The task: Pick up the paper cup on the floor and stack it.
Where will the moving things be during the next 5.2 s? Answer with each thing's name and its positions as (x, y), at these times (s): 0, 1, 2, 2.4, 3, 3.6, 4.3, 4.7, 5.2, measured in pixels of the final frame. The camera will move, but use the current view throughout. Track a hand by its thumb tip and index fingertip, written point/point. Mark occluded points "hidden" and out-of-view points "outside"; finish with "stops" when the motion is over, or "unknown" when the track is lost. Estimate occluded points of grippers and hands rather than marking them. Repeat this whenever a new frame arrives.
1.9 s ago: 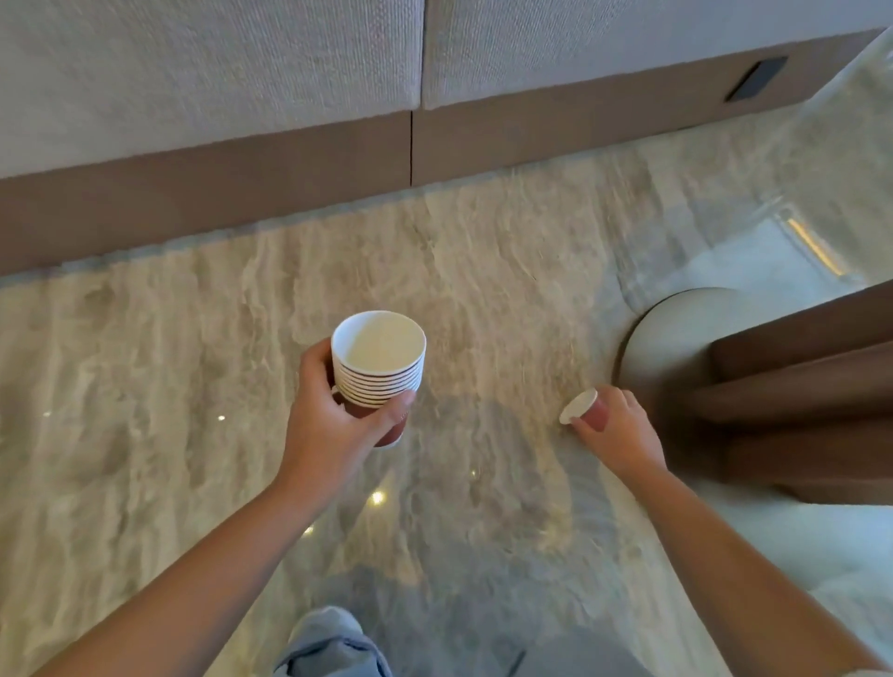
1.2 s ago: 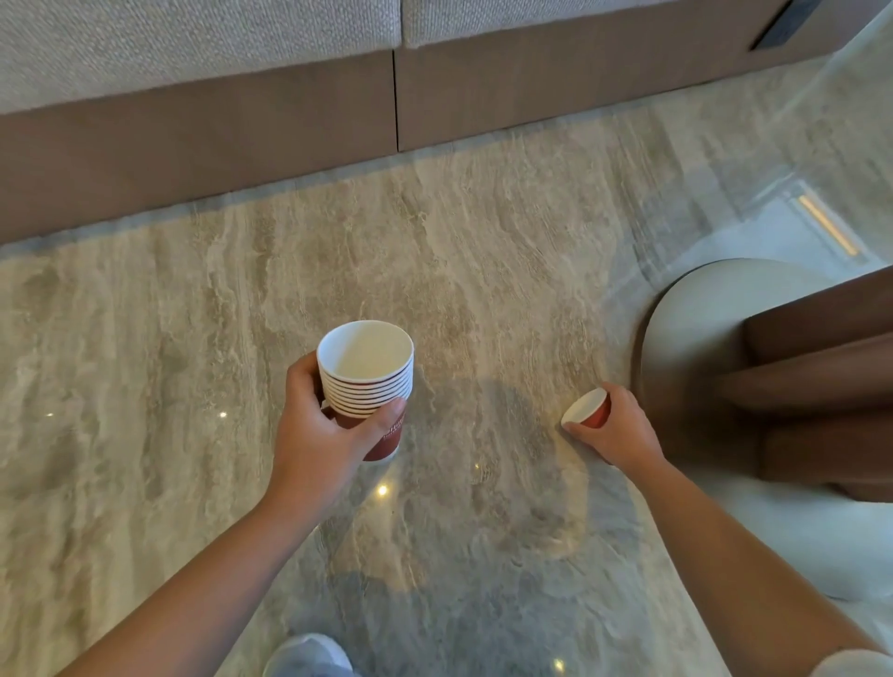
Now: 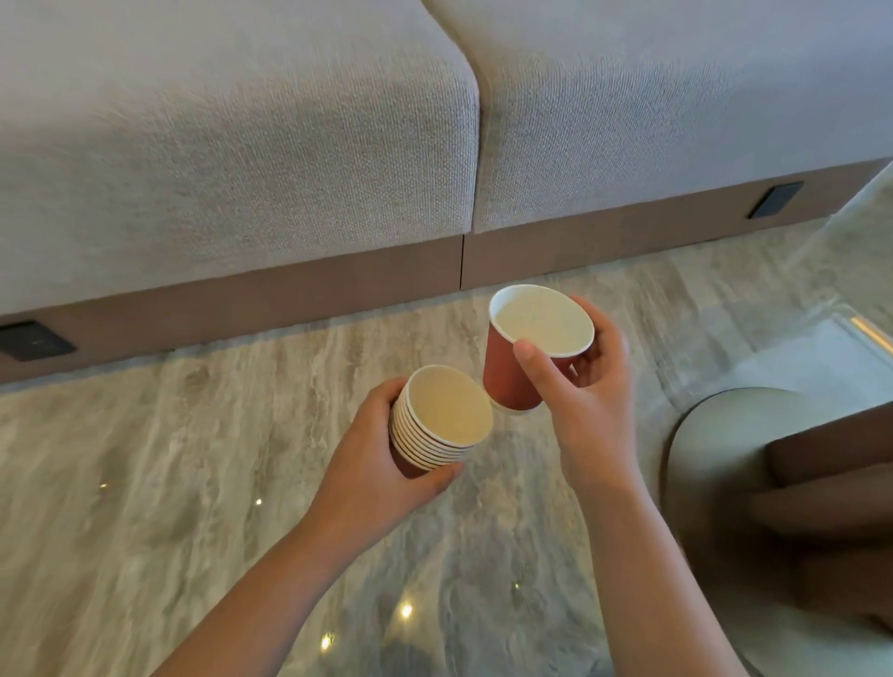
stack of red paper cups: (437, 420) (437, 452) (268, 330) hidden hidden hidden hidden hidden hidden
red paper cup: (532, 343) (460, 402) hidden hidden hidden hidden hidden hidden hidden
left hand: (473, 469)/(426, 378) (481, 493)/(433, 392) (354, 366)/(241, 299) unknown
right hand: (514, 347)/(565, 300) (470, 440)/(476, 350) (446, 286)/(458, 251) unknown

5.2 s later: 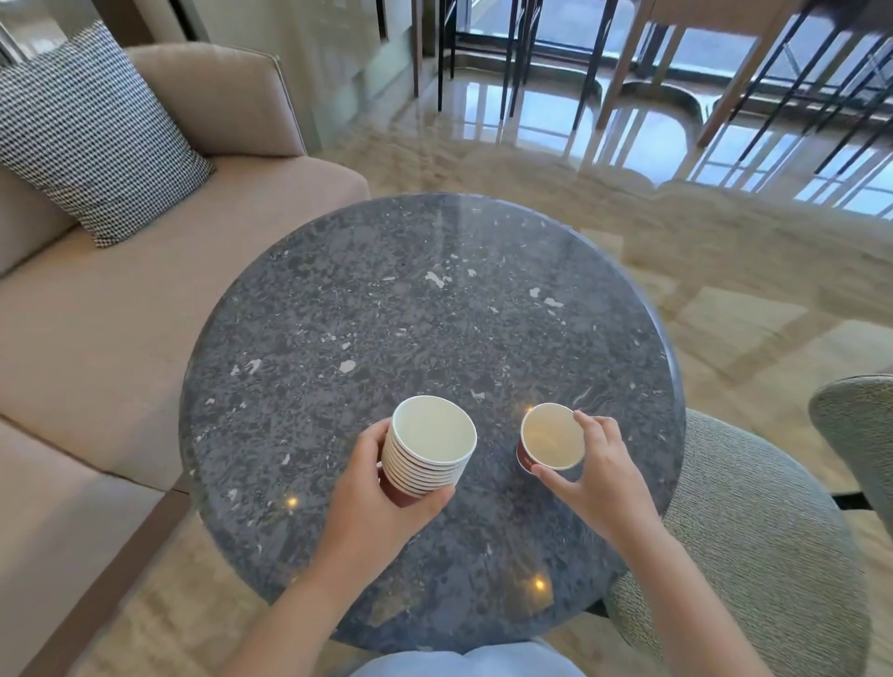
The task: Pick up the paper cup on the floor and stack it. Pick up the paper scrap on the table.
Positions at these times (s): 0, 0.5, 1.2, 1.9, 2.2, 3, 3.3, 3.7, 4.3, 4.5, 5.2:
stack of red paper cups: (424, 451) (420, 450) (415, 445) (430, 456) (434, 456) (431, 456) (350, 466) (246, 520) (248, 516) (253, 511) (210, 580)
red paper cup: (550, 438) (546, 435) (501, 397) (484, 424) (480, 433) (453, 435) hidden hidden hidden hidden hidden
white paper scrap: (380, 472) (380, 472) (380, 472) (380, 472) (380, 472) (380, 472) (380, 472) (380, 472) (380, 471) (383, 474) (381, 534)
left hand: (452, 500)/(409, 423) (447, 493)/(406, 425) (432, 486)/(394, 403) (459, 502)/(424, 404) (465, 510)/(430, 405) (455, 509)/(419, 427) (381, 513)/(326, 443) (285, 553)/(223, 502) (280, 545)/(215, 498) (284, 541)/(218, 495) (257, 608)/(172, 565)
right hand: (532, 463)/(578, 405) (528, 453)/(571, 402) (517, 421)/(534, 359) (493, 458)/(488, 390) (488, 473)/(480, 398) (463, 478)/(457, 406) (435, 473)/(428, 425) (393, 474)/(389, 447) (376, 477)/(365, 457) (378, 477)/(369, 464) (377, 514)/(366, 519)

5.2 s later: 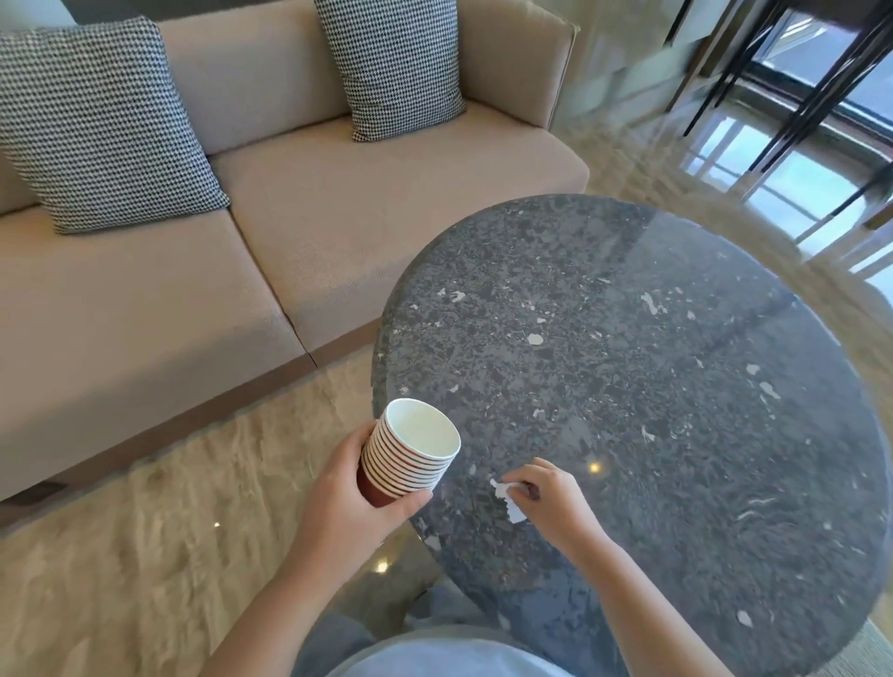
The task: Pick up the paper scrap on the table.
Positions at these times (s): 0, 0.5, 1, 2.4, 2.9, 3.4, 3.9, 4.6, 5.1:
stack of red paper cups: (409, 452) (235, 514) outside hidden hidden hidden hidden hidden hidden
white paper scrap: (511, 500) (403, 492) outside hidden hidden hidden hidden hidden hidden
left hand: (433, 497)/(388, 423) (276, 556)/(209, 495) outside unknown
right hand: (515, 482)/(501, 479) (415, 472)/(408, 478) outside unknown

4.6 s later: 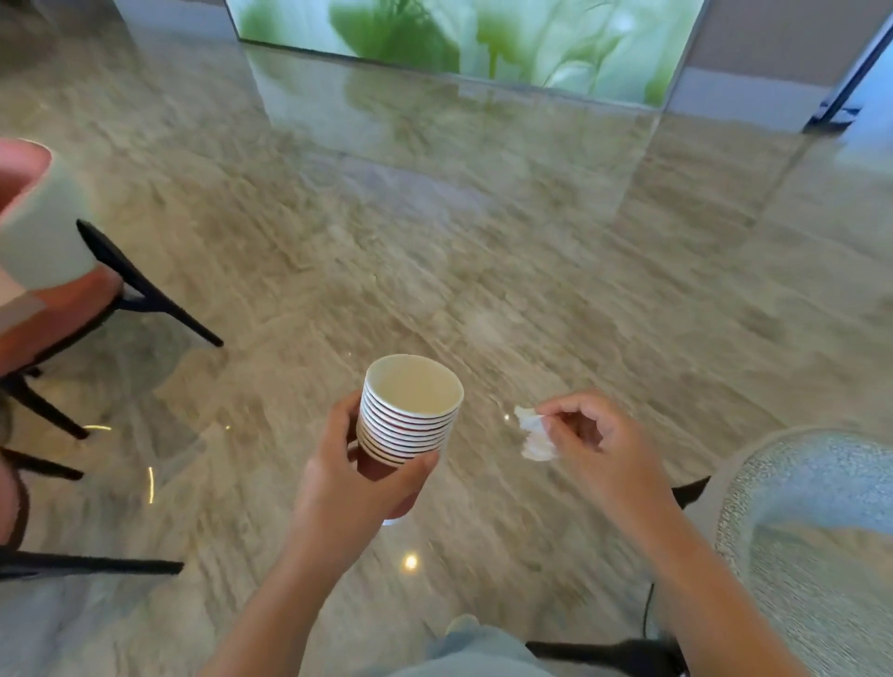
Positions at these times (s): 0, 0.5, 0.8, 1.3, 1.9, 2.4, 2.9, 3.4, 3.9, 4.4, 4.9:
stack of red paper cups: (406, 422) (526, 267) (566, 163) (720, 140) outside outside outside outside outside outside hidden
white paper scrap: (536, 434) (612, 296) (632, 188) (775, 179) outside outside outside outside outside outside hidden
left hand: (430, 464)/(382, 400) (542, 296)/(515, 255) (571, 177)/(561, 151) (725, 146)/(715, 137) outside outside outside outside outside outside unknown
right hand: (544, 419)/(533, 415) (619, 295)/(617, 279) (639, 187)/(638, 171) (783, 180)/(786, 165) outside outside outside outside outside outside unknown

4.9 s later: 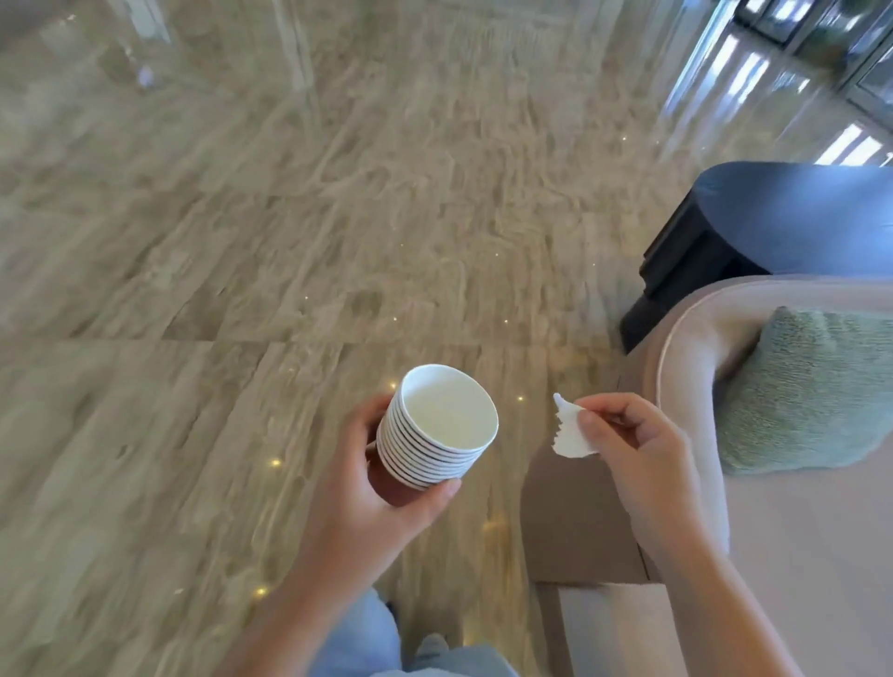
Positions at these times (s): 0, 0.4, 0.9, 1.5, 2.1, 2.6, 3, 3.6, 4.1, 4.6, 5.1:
stack of red paper cups: (434, 431) (359, 174) (402, 55) outside outside outside outside outside outside outside outside
white paper scrap: (571, 429) (434, 174) (458, 78) outside outside outside outside outside outside outside outside
left hand: (465, 495)/(414, 401) (382, 208)/(343, 166) (412, 71)/(394, 51) outside outside outside outside outside outside outside outside
right hand: (578, 412)/(573, 409) (441, 169)/(435, 156) (464, 78)/(460, 64) outside outside outside outside outside outside outside outside

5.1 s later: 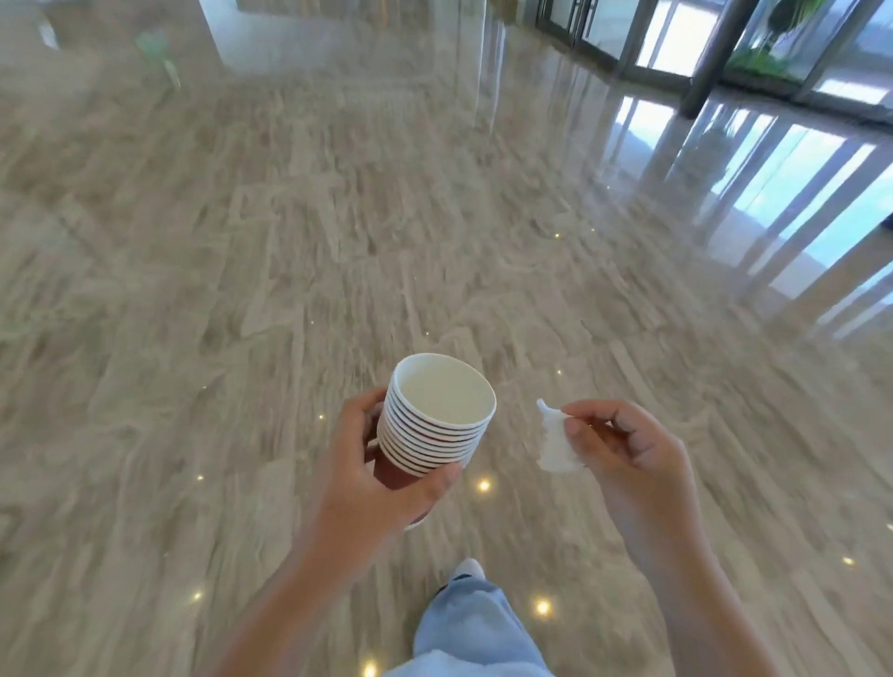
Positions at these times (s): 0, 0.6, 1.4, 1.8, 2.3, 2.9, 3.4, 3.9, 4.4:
stack of red paper cups: (433, 423) (417, 139) (420, 17) outside outside outside outside outside outside
white paper scrap: (557, 438) (476, 153) (456, 32) (451, 6) outside outside outside outside outside
left hand: (459, 485)/(405, 395) (429, 161)/(402, 130) (427, 25)/(411, 11) (423, 1)/outside outside outside outside outside outside
right hand: (564, 423)/(563, 420) (482, 152)/(477, 137) (459, 34)/(456, 19) (454, 8)/outside outside outside outside outside outside

